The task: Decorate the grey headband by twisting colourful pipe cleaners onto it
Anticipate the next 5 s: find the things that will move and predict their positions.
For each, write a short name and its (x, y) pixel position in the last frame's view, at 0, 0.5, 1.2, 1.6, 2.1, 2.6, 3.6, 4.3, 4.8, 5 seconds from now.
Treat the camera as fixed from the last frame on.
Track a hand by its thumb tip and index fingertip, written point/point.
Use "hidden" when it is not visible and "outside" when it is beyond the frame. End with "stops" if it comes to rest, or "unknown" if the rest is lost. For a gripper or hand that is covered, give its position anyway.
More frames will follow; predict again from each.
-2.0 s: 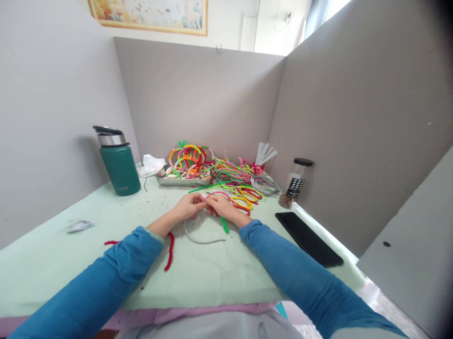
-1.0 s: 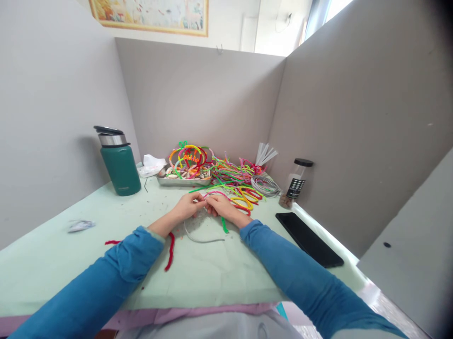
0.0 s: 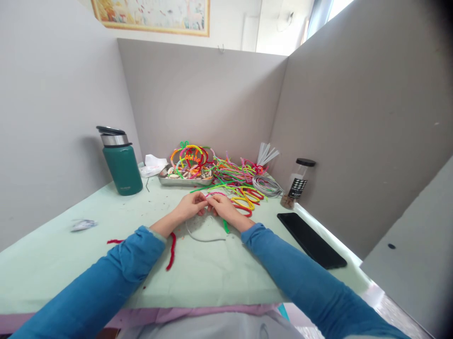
pink pipe cleaner: (219, 194) (217, 190) (216, 187) (213, 187) (214, 188) (219, 194) (209, 199) (209, 199) (218, 193) (216, 195)

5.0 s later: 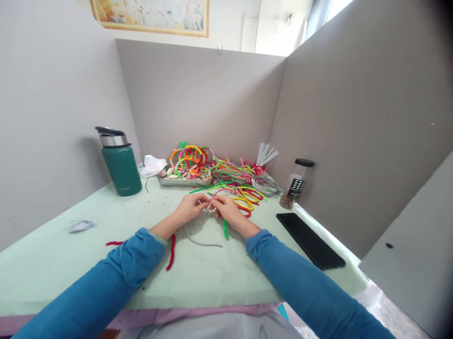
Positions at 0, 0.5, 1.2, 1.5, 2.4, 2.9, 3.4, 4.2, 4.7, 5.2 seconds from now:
pink pipe cleaner: (215, 196) (210, 201) (223, 193) (229, 192) (220, 190) (210, 216) (215, 217) (222, 236) (222, 238) (220, 242)
green pipe cleaner: (225, 228) (226, 229) (230, 230) (225, 216) (224, 221) (223, 225) (224, 227) (227, 230) stops
right hand: (212, 202)/(210, 204) (211, 203)/(211, 205) (213, 199)/(211, 203) (217, 193)/(211, 199) (206, 208)/(205, 211) (204, 209)/(202, 216) (217, 201)/(202, 207) (207, 206)/(207, 207) (212, 208)/(210, 207) (213, 208)/(210, 207)

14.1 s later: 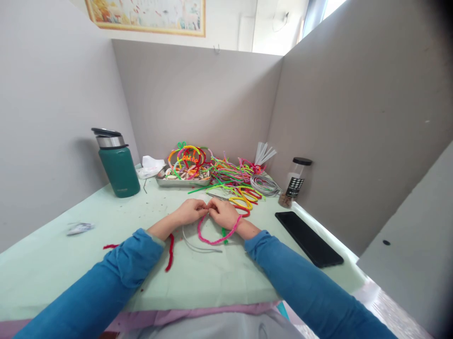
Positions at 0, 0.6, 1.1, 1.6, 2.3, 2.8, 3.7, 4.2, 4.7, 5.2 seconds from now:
pink pipe cleaner: (215, 243) (215, 243) (215, 243) (215, 243) (215, 240) (217, 239) (219, 237) stops

